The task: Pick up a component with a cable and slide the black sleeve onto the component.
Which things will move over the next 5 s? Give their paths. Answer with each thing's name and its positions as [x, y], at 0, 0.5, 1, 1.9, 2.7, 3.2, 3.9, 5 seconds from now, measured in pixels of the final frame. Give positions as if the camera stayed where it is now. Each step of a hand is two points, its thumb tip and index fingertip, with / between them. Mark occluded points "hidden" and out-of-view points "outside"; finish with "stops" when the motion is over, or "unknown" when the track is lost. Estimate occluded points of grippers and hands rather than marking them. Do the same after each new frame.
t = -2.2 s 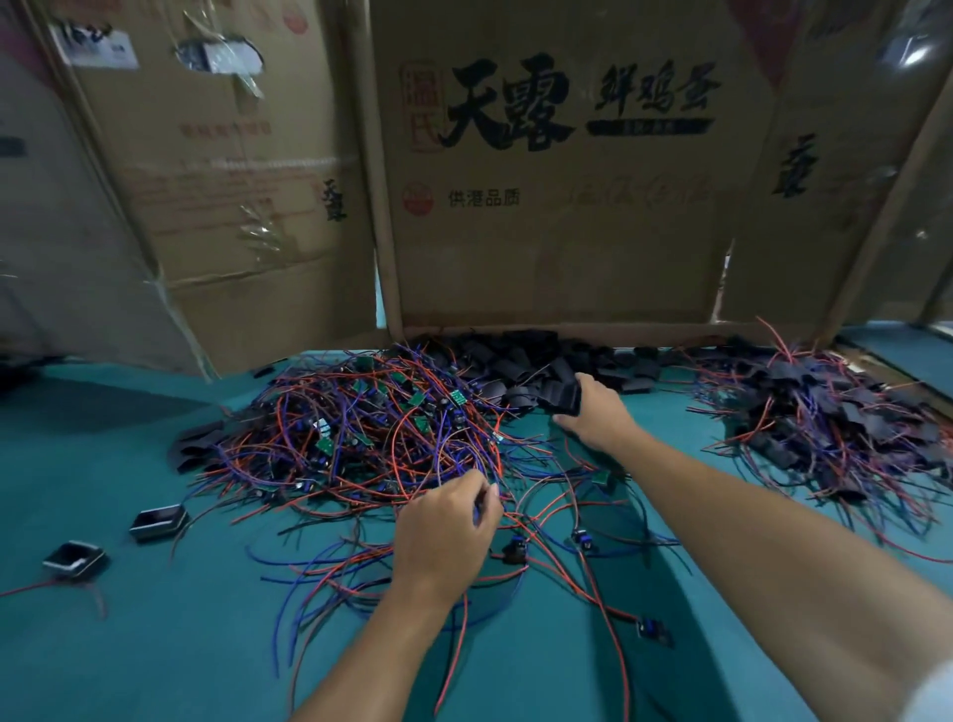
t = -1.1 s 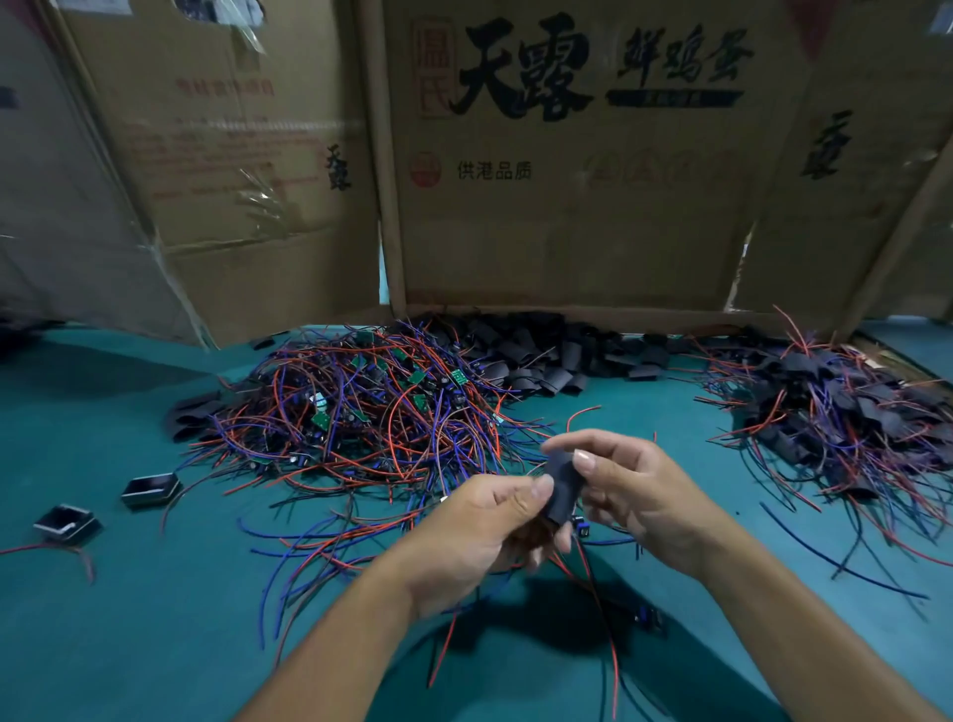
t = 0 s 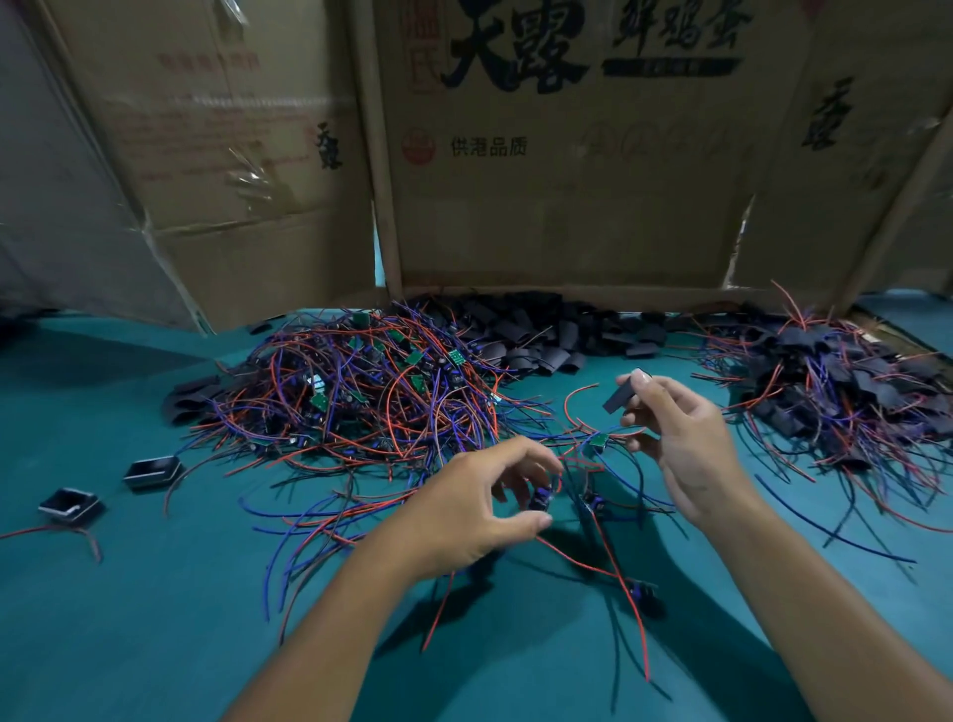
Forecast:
black sleeve: [621, 395] [648, 374] [602, 400] [624, 385] [611, 394] [609, 392] [613, 420] [595, 420]
small green circuit board with wires: [539, 497] [485, 429] [482, 446] [510, 518] stops
small green circuit board with wires: hidden hidden hidden hidden hidden [399, 247] [477, 388] [540, 448]
left hand: [548, 516]/[560, 476] [500, 443]/[501, 425] [489, 435]/[506, 440] [471, 423]/[465, 442] [428, 357]/[416, 337] [412, 242]/[396, 251] [488, 377]/[472, 372] [569, 454]/[593, 442]
right hand: [634, 374]/[616, 388] [665, 361]/[625, 367] [624, 381]/[567, 390] [646, 369]/[596, 373] [627, 380]/[580, 386] [628, 380]/[578, 387] [625, 393]/[559, 401] [608, 390]/[547, 398]

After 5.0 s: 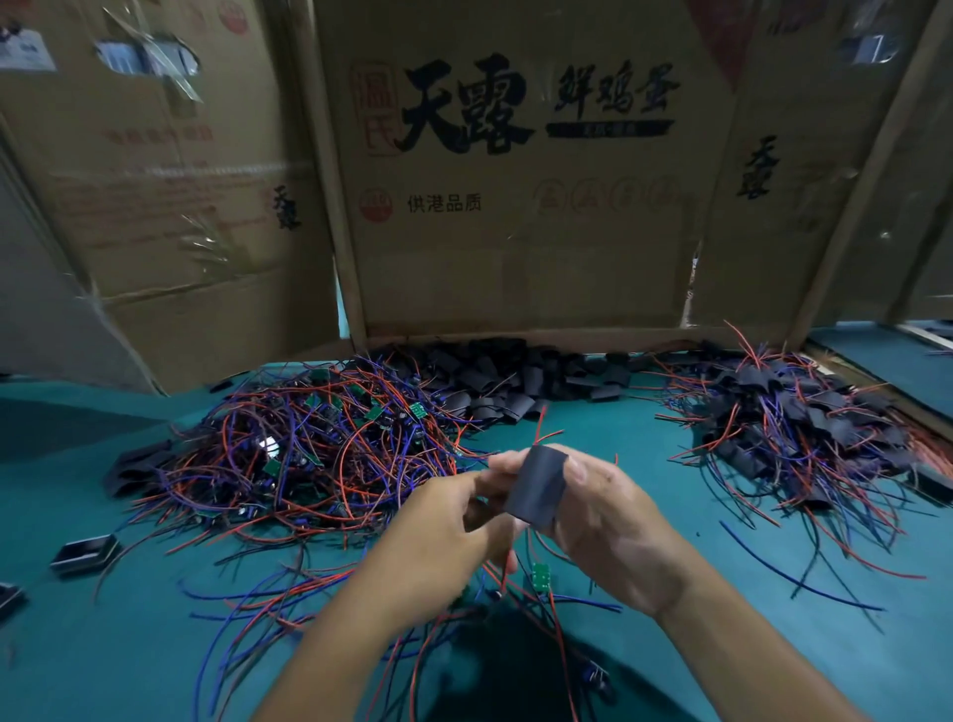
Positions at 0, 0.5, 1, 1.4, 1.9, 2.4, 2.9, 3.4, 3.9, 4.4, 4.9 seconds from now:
black sleeve: [538, 485] [528, 485] [577, 441] [588, 433] [572, 453] [546, 455] [581, 436] [617, 606] outside [712, 693] [574, 502]
small green circuit board with wires: [488, 514] [494, 522] [491, 489] [502, 500] [493, 482] [490, 488] [492, 477] [492, 472] [491, 493] [528, 513] [550, 530]
left hand: [519, 518]/[540, 506] [511, 508]/[522, 513] [506, 478]/[525, 494] [507, 486]/[525, 511] [496, 477]/[516, 505] [497, 471]/[506, 500] [492, 472]/[499, 506] [496, 471]/[496, 503] [494, 482]/[498, 518] [536, 502]/[536, 541] [558, 523]/[564, 554]
right hand: [549, 452]/[495, 459] [542, 452]/[497, 458] [609, 427]/[548, 410] [618, 427]/[573, 410] [597, 444]/[550, 429] [566, 462]/[532, 432] [610, 436]/[566, 413] [583, 448]/[574, 427] [580, 549]/[615, 577] [639, 664]/[705, 696] [575, 468]/[566, 476]

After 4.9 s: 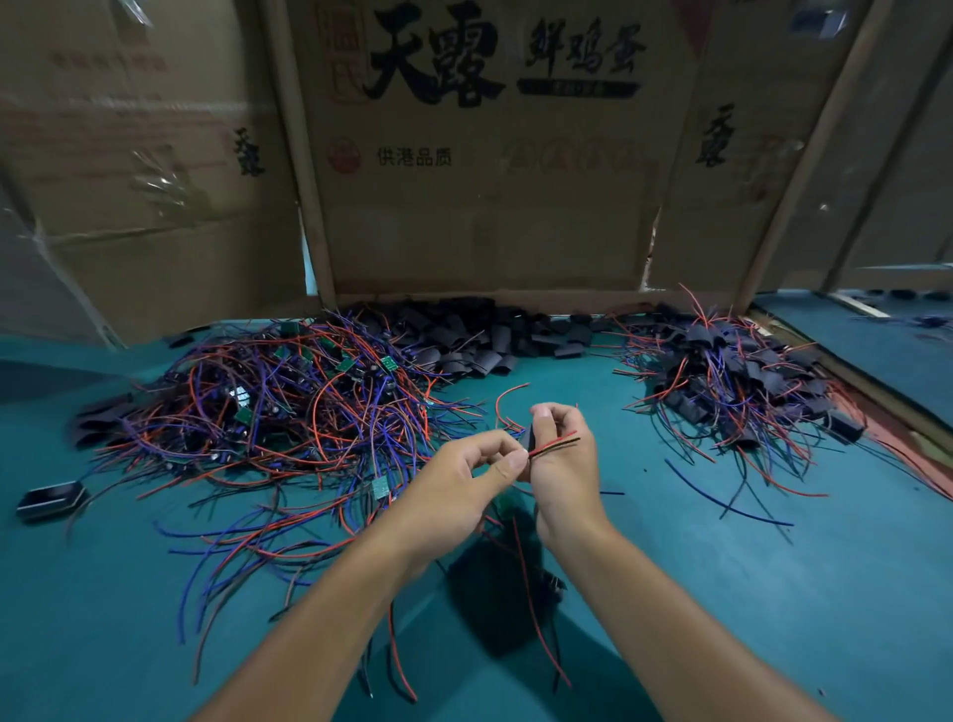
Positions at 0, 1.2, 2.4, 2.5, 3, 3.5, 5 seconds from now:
black sleeve: [536, 438] [549, 387] [503, 450] [511, 444] [502, 441] [511, 467] [538, 410]
small green circuit board with wires: [514, 459] [454, 427] [484, 457] [490, 453] [486, 454] [500, 472] [514, 429]
left hand: [522, 453]/[526, 479] [460, 411]/[461, 441] [492, 415]/[497, 450] [526, 450]/[511, 450] [521, 459]/[525, 448] [531, 490]/[521, 474] [509, 437]/[508, 448]
right hand: [538, 409]/[529, 416] [555, 399]/[544, 362] [522, 402]/[489, 424] [520, 405]/[489, 433] [537, 390]/[496, 413] [603, 358]/[558, 367] [558, 400]/[546, 393]

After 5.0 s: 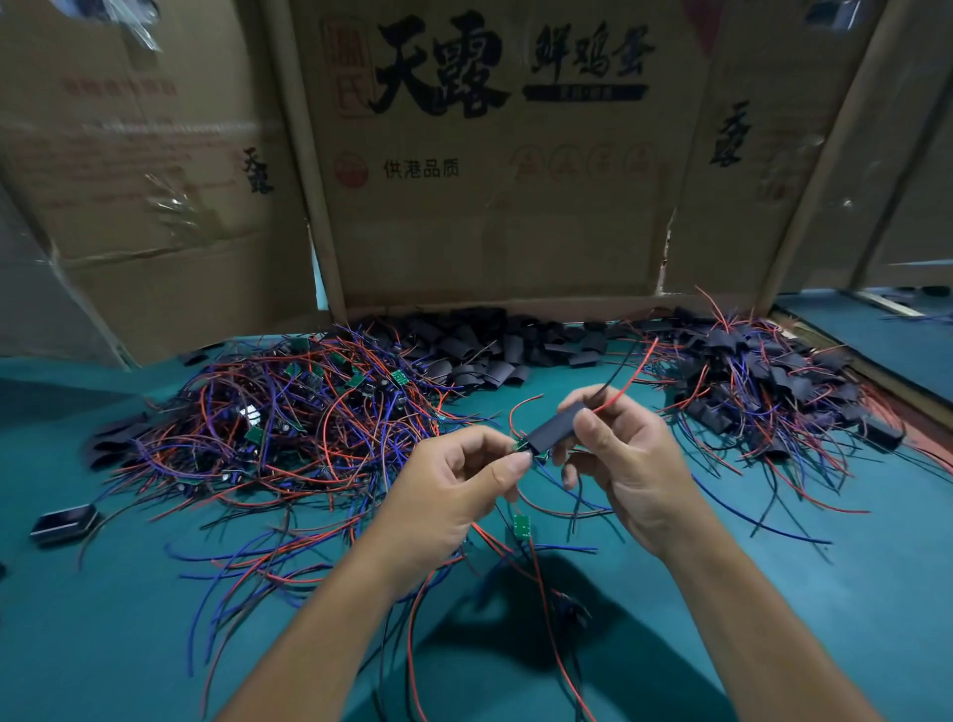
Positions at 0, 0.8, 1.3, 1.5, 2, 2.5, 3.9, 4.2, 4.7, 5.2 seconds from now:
black sleeve: [554, 429] [527, 452] [601, 391] [687, 344] hidden hidden hidden hidden hidden hidden
small green circuit board with wires: [529, 448] [519, 455] [601, 393] [687, 346] hidden hidden hidden hidden hidden hidden
small green circuit board with wires: [389, 508] [389, 508] [389, 508] [389, 508] [389, 508] [389, 508] [389, 508] [390, 484] [391, 433] [441, 463]
left hand: [523, 457]/[524, 468] [513, 457]/[520, 458] [496, 456]/[513, 468] [476, 452]/[494, 462] [466, 459]/[446, 488] [467, 457]/[442, 493] [366, 406]/[385, 401] [421, 480]/[384, 495] [401, 417]/[410, 428] [451, 447]/[467, 467]
right hand: [575, 419]/[561, 408] [538, 423]/[523, 450] [604, 379]/[604, 393] [687, 329]/[693, 341] [522, 373]/[529, 369] [510, 374]/[529, 360] [514, 436]/[510, 423] [509, 441]/[504, 430] [517, 424]/[513, 417] [510, 432]/[488, 418]

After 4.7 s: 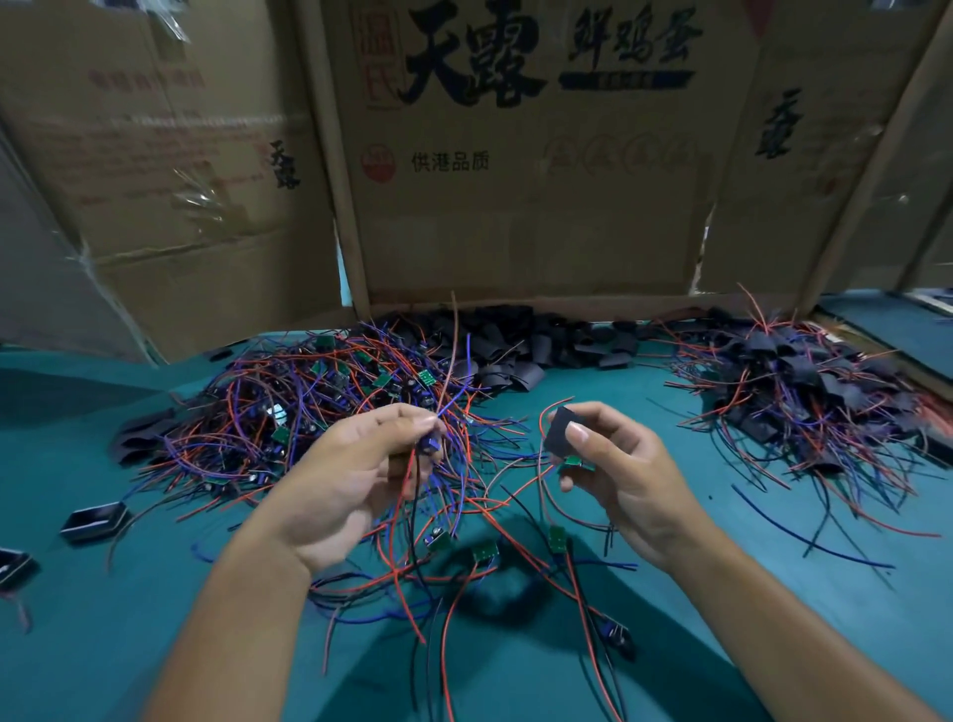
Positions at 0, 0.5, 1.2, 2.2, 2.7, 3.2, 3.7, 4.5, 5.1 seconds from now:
black sleeve: [563, 430] [553, 447] [574, 430] [555, 427] [603, 394] [597, 397] [585, 405] [532, 453] [539, 468]
small green circuit board with wires: [429, 442] [481, 475] [522, 486] [518, 463] [522, 441] [520, 442] [524, 443] [521, 460] [522, 474]
left hand: [437, 424]/[445, 435] [489, 456]/[505, 477] [534, 477]/[535, 521] [552, 452]/[545, 457] [531, 438]/[542, 450] [528, 439]/[537, 451] [530, 440]/[540, 452] [511, 432]/[524, 393] [590, 489]/[557, 406]
right hand: [559, 434]/[552, 424] [559, 446]/[530, 428] [572, 423]/[546, 412] [560, 429]/[533, 408] [615, 395]/[586, 379] [609, 393]/[575, 390] [596, 397]/[563, 408] [531, 456]/[519, 437] [592, 395]/[538, 416]

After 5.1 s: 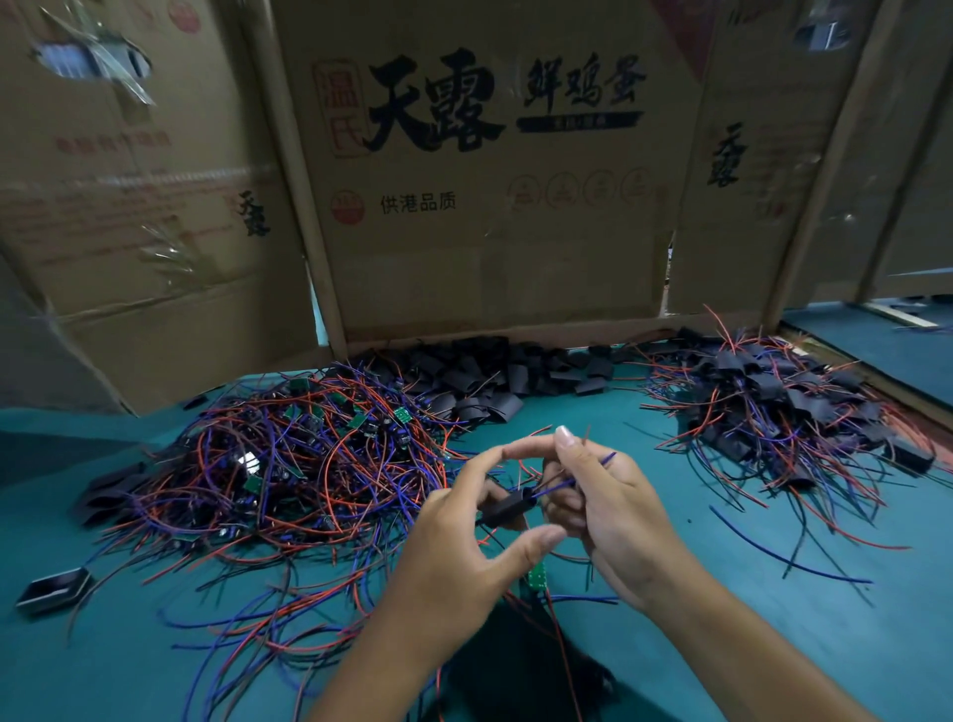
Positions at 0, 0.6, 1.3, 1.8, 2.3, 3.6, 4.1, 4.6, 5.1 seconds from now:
black sleeve: [508, 508] [507, 514] [520, 487] [529, 476] [524, 481] [608, 420] [695, 347] hidden hidden
small green circuit board with wires: [488, 517] [492, 517] [495, 503] [502, 481] [506, 487] [606, 421] [695, 349] hidden hidden
left hand: [559, 527]/[523, 443] [542, 528]/[532, 511] [512, 516]/[508, 479] [504, 495]/[503, 488] [502, 495]/[497, 488] [458, 482]/[453, 492] [410, 474]/[416, 481] [395, 485]/[399, 491] [418, 482]/[418, 479]
right hand: [557, 430]/[506, 454] [581, 417]/[530, 417] [521, 491]/[507, 468] [525, 487]/[513, 459] [520, 493]/[504, 467] [584, 438]/[586, 444] [679, 360]/[706, 354] [472, 429]/[478, 426] [529, 431]/[520, 409]

